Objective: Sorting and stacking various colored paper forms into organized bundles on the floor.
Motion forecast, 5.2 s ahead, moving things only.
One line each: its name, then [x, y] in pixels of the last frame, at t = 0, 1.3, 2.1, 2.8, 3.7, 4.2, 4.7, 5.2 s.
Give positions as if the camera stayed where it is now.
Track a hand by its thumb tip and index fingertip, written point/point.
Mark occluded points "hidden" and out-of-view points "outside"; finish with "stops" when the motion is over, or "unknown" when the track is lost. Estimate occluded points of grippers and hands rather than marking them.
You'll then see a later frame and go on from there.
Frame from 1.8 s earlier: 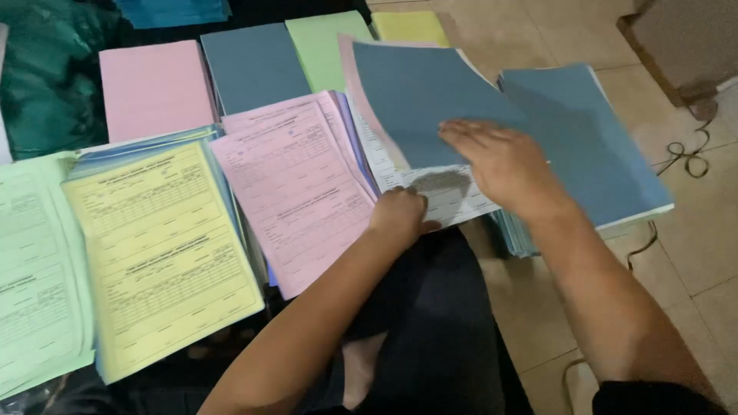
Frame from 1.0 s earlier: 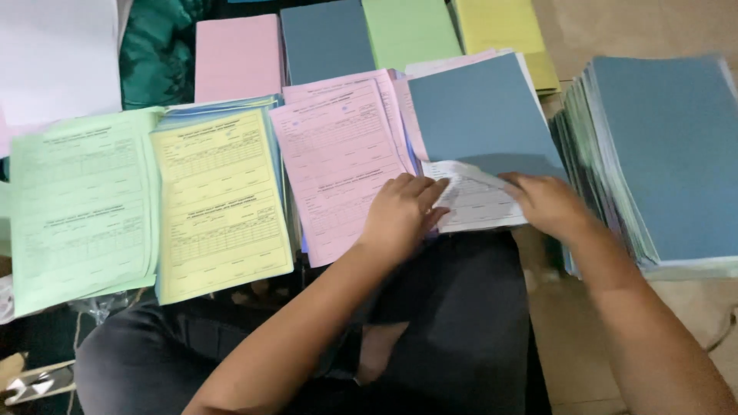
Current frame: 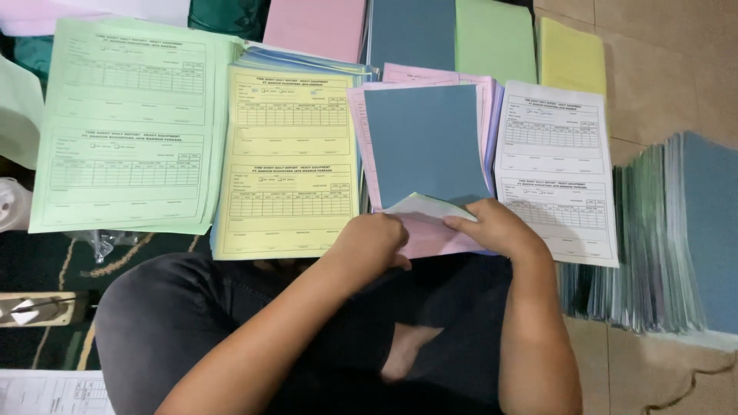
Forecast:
bundle of colored forms with blue cover sheet: [422, 150] [432, 157] [275, 140] [174, 30] [143, 130] [140, 108] [715, 104] [613, 184]
left hand: [400, 264]/[397, 248] [288, 219]/[281, 205] [248, 254]/[249, 247] [105, 231]/[97, 194] [85, 246]/[89, 236] [41, 222]/[43, 212] [571, 276]/[565, 274] [550, 265]/[545, 263]
right hand: [451, 220]/[462, 236] [489, 209]/[496, 205] [314, 222]/[291, 211] [251, 126]/[235, 91] [150, 202]/[143, 194] [158, 153]/[181, 178] outside [613, 263]/[597, 254]

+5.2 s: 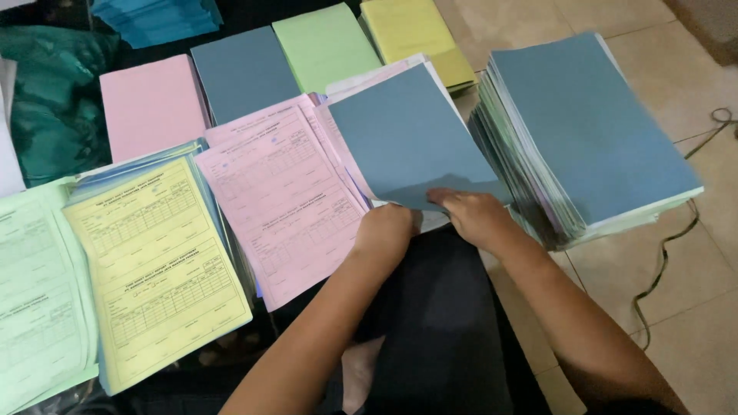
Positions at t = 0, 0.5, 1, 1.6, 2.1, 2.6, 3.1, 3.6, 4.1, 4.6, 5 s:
bundle of colored forms with blue cover sheet: [413, 138] [414, 139] [311, 127] [242, 210] [69, 219] [83, 285] [85, 274] [130, 253] [134, 253] outside outside
left hand: [406, 230]/[401, 231] [406, 212]/[411, 218] [307, 294]/[292, 280] [237, 293]/[236, 293] [163, 364]/[146, 352] [88, 370]/[88, 381] [78, 369]/[51, 342] [111, 355]/[99, 334] [70, 367]/[57, 340] outside outside
right hand: [448, 203]/[436, 201] [432, 222]/[432, 199] [378, 178]/[355, 165] [344, 240]/[357, 243] [162, 280]/[135, 272] [168, 345]/[160, 313] [175, 311]/[203, 313] [175, 306]/[212, 312] [192, 320]/[199, 296] [8, 316]/outside [18, 404]/[31, 359]

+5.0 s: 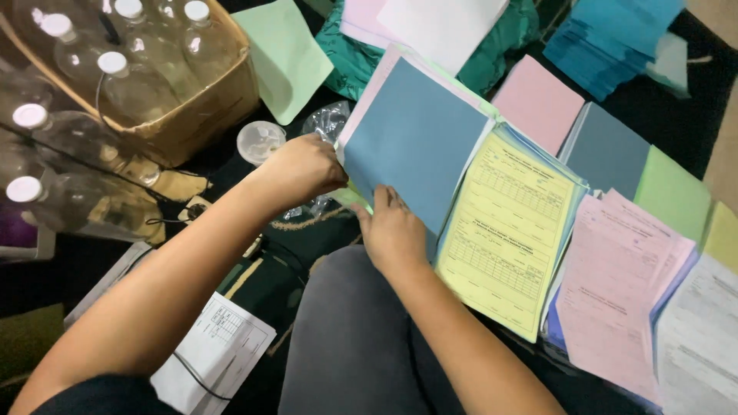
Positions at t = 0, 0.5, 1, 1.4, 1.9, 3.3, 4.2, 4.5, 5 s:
bundle of colored forms with blue cover sheet: [413, 141] [713, 268] [716, 359] [737, 377] outside [598, 284] [599, 274] [612, 188] [491, 206]
left hand: [341, 184]/[337, 183] [637, 372]/[652, 362] [632, 404]/[633, 396] [669, 414]/[663, 413] [542, 370]/[540, 347] [538, 356]/[533, 352] [422, 300]/[430, 263] [425, 288]/[425, 273] [427, 279]/[422, 271]
right hand: [358, 208]/[381, 190] outside outside/[725, 407] outside/[677, 413] [720, 386]/[701, 357] [580, 372]/[573, 349] [631, 344]/[625, 346] [619, 288]/[606, 255] [473, 287]/[465, 259]

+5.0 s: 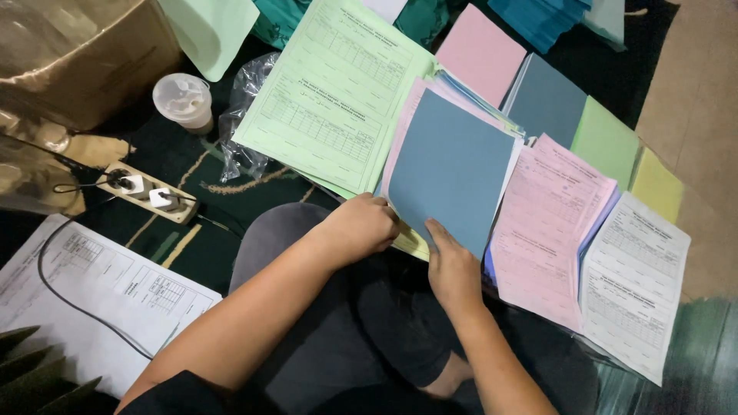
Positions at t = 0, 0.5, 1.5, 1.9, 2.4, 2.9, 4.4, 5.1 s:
bundle of colored forms with blue cover sheet: [450, 167] [494, 185] [446, 116] outside [667, 311] [664, 310] [562, 240] [446, 172]
left hand: [389, 240]/[385, 234] [345, 166]/[355, 147] [476, 247]/[488, 236] [636, 373]/[630, 370] [590, 367]/[584, 350] [588, 376]/[586, 358] [470, 269]/[469, 251] [378, 251]/[374, 241]
right hand: [434, 247]/[427, 221] [524, 226]/[524, 228] [490, 158]/[478, 163] outside [650, 377]/[632, 360] [635, 375]/[623, 348] [605, 304]/[610, 309] [439, 255]/[428, 232]

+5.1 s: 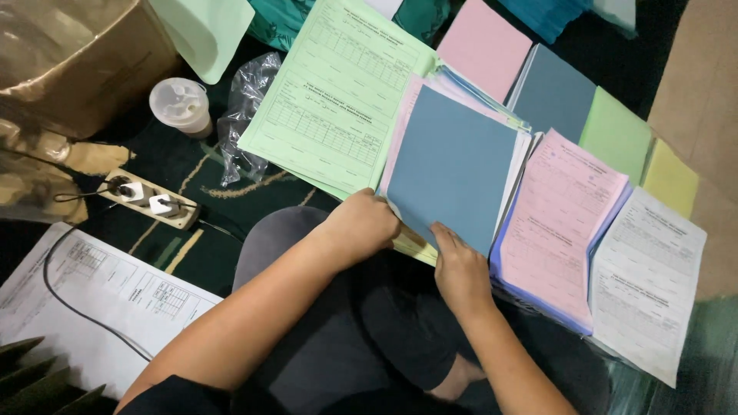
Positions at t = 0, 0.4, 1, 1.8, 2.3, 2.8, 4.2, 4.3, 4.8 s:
bundle of colored forms with blue cover sheet: [450, 167] [477, 162] [373, 84] [373, 93] [375, 88] [579, 186] [655, 295] [677, 298] [582, 228]
left hand: [385, 244]/[381, 234] [385, 181]/[383, 174] [302, 175]/[303, 158] [295, 169]/[296, 159] [308, 150]/[310, 146] unknown
right hand: [444, 246]/[433, 225] [507, 225]/[508, 224] [367, 162]/[352, 146] [362, 166]/[352, 157] [343, 170]/[352, 156] [686, 262]/[668, 255] [650, 361]/[645, 353] [682, 368]/[683, 360] [570, 298]/[554, 282]

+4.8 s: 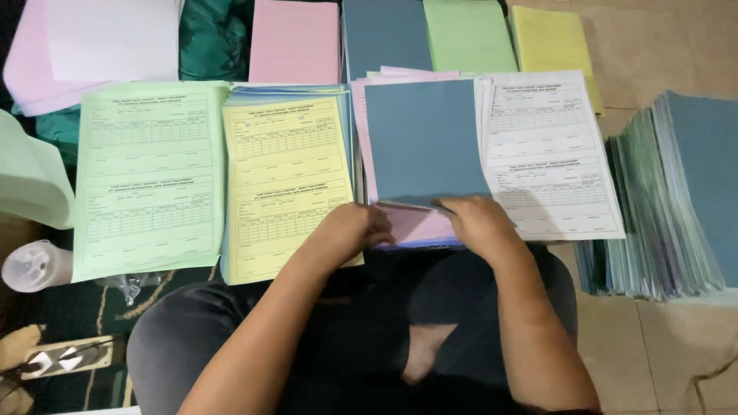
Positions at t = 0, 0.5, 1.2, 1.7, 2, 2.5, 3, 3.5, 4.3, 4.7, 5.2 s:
bundle of colored forms with blue cover sheet: [424, 144] [419, 159] [405, 166] [345, 103] [285, 178] [266, 123] [150, 191] [555, 76] [584, 152] stops
left hand: [389, 245]/[383, 238] [388, 264]/[385, 246] [383, 235]/[379, 232] [290, 287]/[283, 266] [279, 280]/[274, 271] [161, 274]/[147, 250] [126, 282]/[128, 287] [487, 262]/[487, 257] [550, 238]/[544, 241] [551, 239]/[545, 247] [561, 232]/[558, 233]
right hand: [452, 212]/[437, 205] [458, 222]/[432, 211] [436, 229]/[440, 225] [387, 196]/[364, 175] [324, 247]/[304, 233] [297, 148]/[317, 144] [172, 273]/[182, 251] [658, 102]/[658, 105] [608, 238]/[588, 221] [599, 240]/[601, 242] [588, 246]/[613, 259]

